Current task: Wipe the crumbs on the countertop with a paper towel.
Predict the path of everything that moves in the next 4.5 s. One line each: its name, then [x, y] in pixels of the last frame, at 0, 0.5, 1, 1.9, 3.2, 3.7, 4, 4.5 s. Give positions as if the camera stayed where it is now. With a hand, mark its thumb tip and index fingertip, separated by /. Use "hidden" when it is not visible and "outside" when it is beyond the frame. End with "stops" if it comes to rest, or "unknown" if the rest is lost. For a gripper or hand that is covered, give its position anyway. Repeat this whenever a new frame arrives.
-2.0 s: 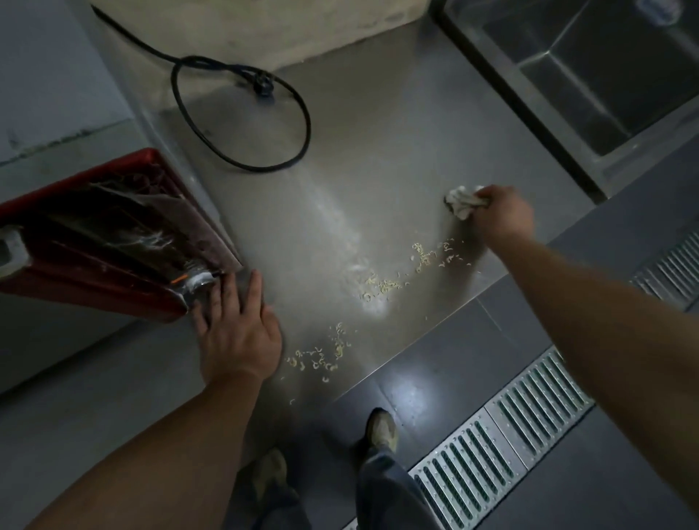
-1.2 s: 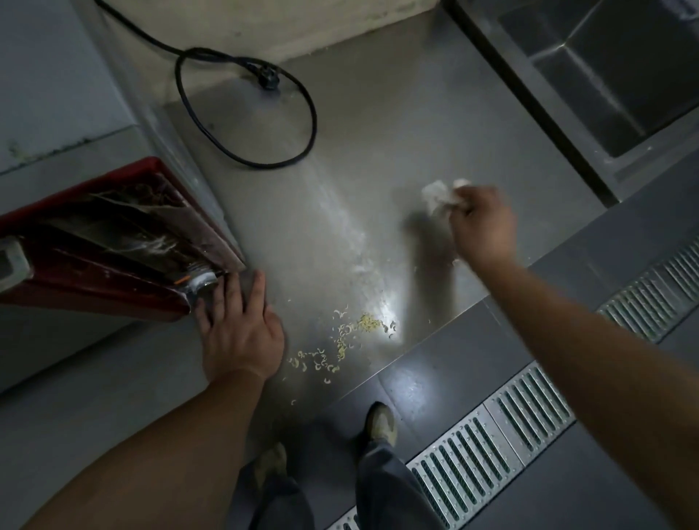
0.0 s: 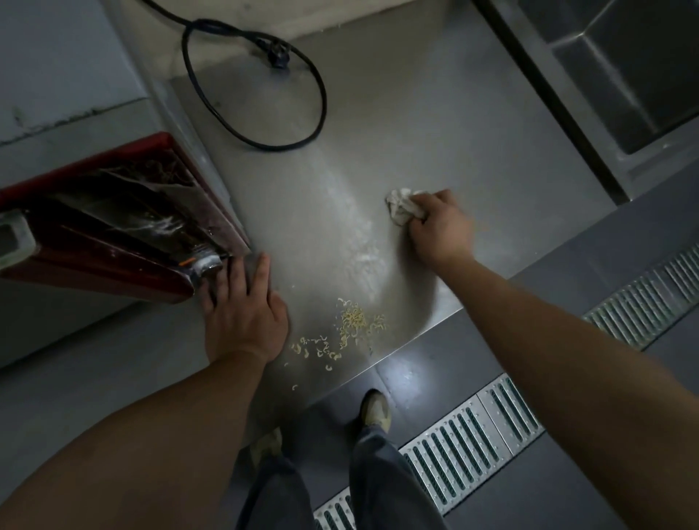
crumpled white paper towel: [403, 204] [389, 287] [394, 296] [411, 288] [301, 322] [337, 332] [306, 367] [238, 378]
pile of yellow crumbs: [344, 329] [344, 329] [344, 329] [344, 329] [304, 377] [285, 389] [282, 384] [231, 393]
left hand: [271, 294]/[258, 257] [271, 295]/[257, 257] [271, 294]/[258, 256] [270, 293]/[259, 256] [147, 423]/[138, 378] stops
right hand: [416, 220]/[412, 201] [405, 307]/[403, 278] [397, 317]/[405, 297] [425, 313]/[425, 291] [320, 342]/[316, 321] [356, 352]/[353, 328] [315, 393]/[323, 378] [246, 405]/[255, 396]

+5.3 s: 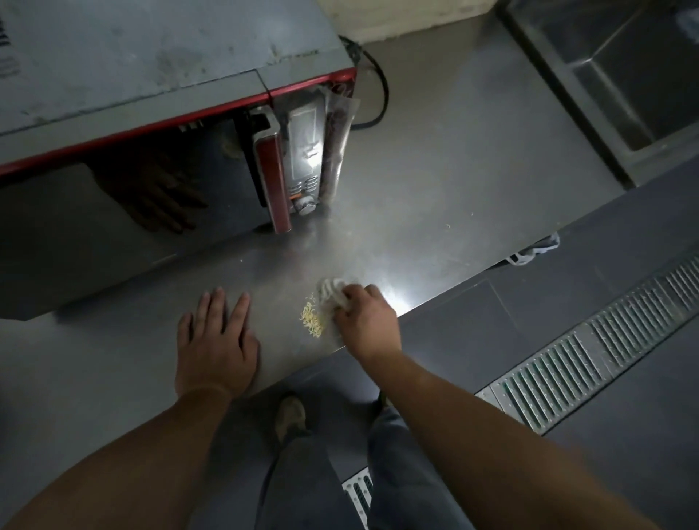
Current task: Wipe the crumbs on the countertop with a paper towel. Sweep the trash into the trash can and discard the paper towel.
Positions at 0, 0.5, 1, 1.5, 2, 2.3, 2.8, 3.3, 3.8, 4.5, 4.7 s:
crumpled white paper towel: [332, 292] [491, 200] [373, 254] [465, 213] [414, 247] [321, 292] [247, 247] [234, 260] [305, 285] [380, 289] [401, 301]
left hand: [245, 328]/[239, 296] [247, 328]/[238, 299] [245, 330]/[238, 299] [243, 331]/[238, 299] [245, 329]/[238, 298] [243, 330]/[237, 299] [240, 334]/[237, 304] [241, 329]/[237, 300] [240, 334]/[236, 307] [279, 296]/[280, 282] [332, 285]/[332, 275]
right hand: [341, 306]/[345, 293] [507, 213]/[506, 211] [381, 276]/[384, 265] [475, 223]/[476, 221] [419, 270]/[424, 260] [329, 307]/[336, 296] [263, 253]/[262, 239] [249, 268]/[251, 252] [317, 284]/[311, 272] [421, 300]/[410, 299] [444, 324]/[434, 316]

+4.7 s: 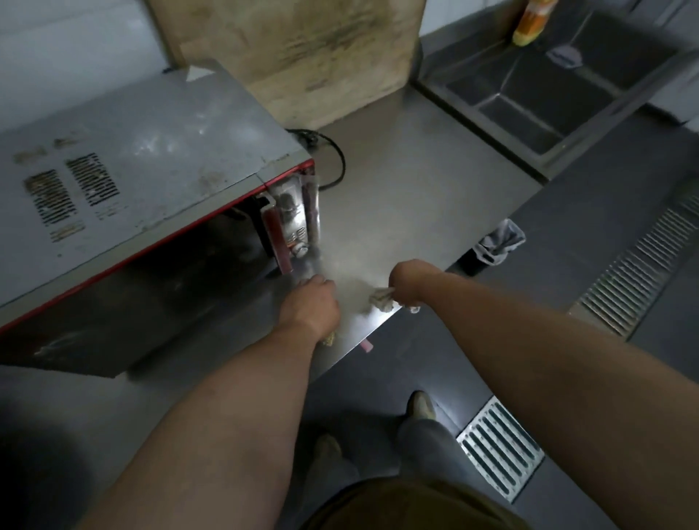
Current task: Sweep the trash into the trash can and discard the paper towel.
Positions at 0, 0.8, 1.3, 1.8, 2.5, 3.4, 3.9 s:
crumpled white paper towel: [382, 298] [557, 347] [659, 321] [665, 269] [613, 220] [531, 238] [506, 239]
left hand: [329, 297]/[329, 291] [483, 304]/[476, 297] [603, 280]/[586, 273] [615, 238]/[596, 232] [576, 210]/[560, 209] [507, 237]/[496, 230] [484, 248]/[474, 236]
right hand: [416, 306]/[409, 303] [585, 372]/[590, 362] [675, 318]/[670, 319] [689, 281]/[682, 279] [630, 219]/[623, 223] [539, 239]/[535, 237] [513, 245]/[511, 239]

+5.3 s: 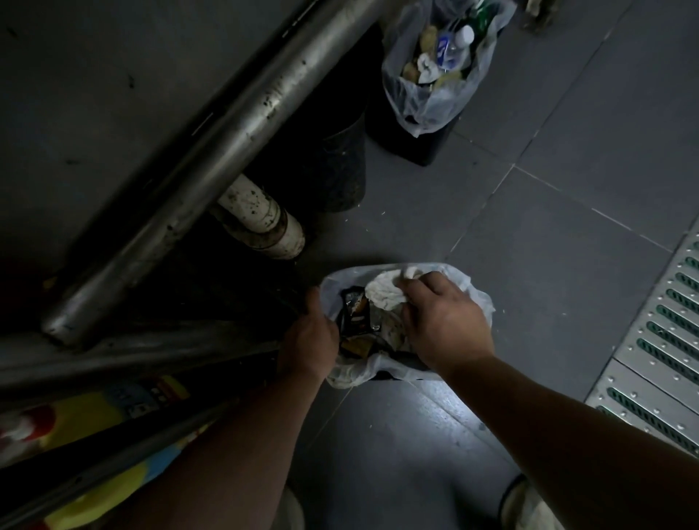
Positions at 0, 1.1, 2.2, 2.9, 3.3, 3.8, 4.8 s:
crumpled white paper towel: [386, 290] [376, 303] [432, 219] hidden hidden hidden hidden
small trash can with white liner: [400, 322] [401, 319] [470, 412] hidden hidden hidden hidden
left hand: [328, 313]/[313, 283] [334, 330]/[309, 288] [363, 379]/[345, 311] unknown
right hand: [406, 300]/[403, 284] [393, 317]/[389, 299] [470, 241]/[458, 211] unknown

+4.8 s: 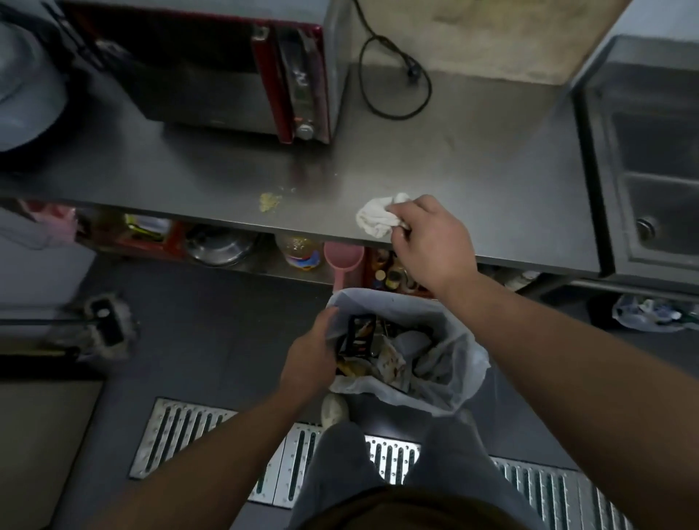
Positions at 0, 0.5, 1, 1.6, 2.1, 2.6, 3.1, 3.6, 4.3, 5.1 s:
crumpled white paper towel: [379, 215] [393, 186] [443, 157] [386, 169] [305, 165] [252, 208] [264, 174] [259, 222] [267, 226] [288, 243]
small trash can with white liner: [402, 350] [394, 323] [413, 276] [342, 281] [274, 262] [283, 256] [282, 252] [272, 256] [272, 257] [278, 255]
pile of yellow crumbs: [269, 201] [269, 201] [269, 201] [269, 201] [269, 201] [260, 222] [272, 217] [267, 238] hidden hidden
left hand: [330, 341]/[338, 305] [325, 316]/[323, 278] [355, 295]/[341, 262] [285, 288]/[278, 265] [229, 281]/[219, 251] [248, 269]/[239, 236] [240, 266]/[231, 236] [241, 263]/[232, 234] [240, 262]/[232, 233] [258, 260]/[251, 231]
right hand: [397, 225]/[389, 204] [412, 195]/[402, 177] [462, 162]/[452, 150] [397, 170]/[393, 166] [311, 173]/[314, 166] [266, 214]/[259, 204] [274, 175]/[269, 166] [272, 228]/[265, 218] [281, 230]/[275, 221] [301, 244]/[296, 238]

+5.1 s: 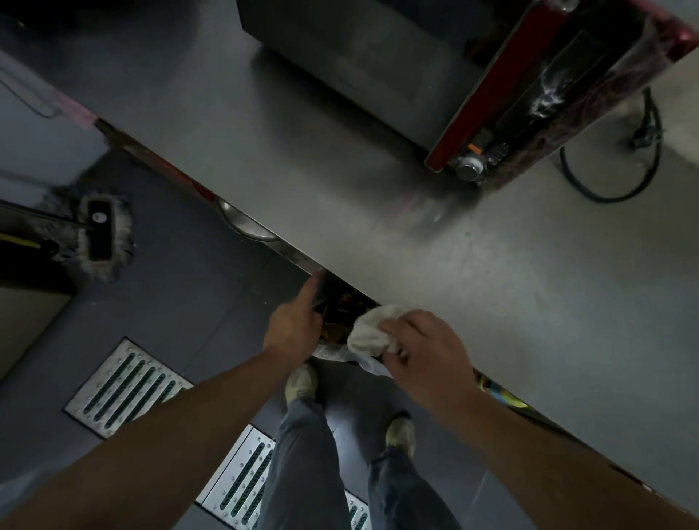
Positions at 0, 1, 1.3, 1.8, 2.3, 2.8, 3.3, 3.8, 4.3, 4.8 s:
crumpled white paper towel: [372, 331] [476, 420] [593, 526] outside outside outside outside [620, 529] outside outside
small trash can with white liner: [343, 319] [433, 412] [512, 513] outside outside outside [626, 520] [595, 476] [625, 506] outside
left hand: [312, 314]/[319, 267] [356, 364]/[382, 322] [422, 420]/[462, 387] outside outside outside [592, 475]/[606, 459] [563, 445]/[571, 428] [579, 483]/[583, 455] outside
right hand: [393, 349]/[385, 326] [479, 463]/[485, 450] outside outside outside outside outside outside outside outside

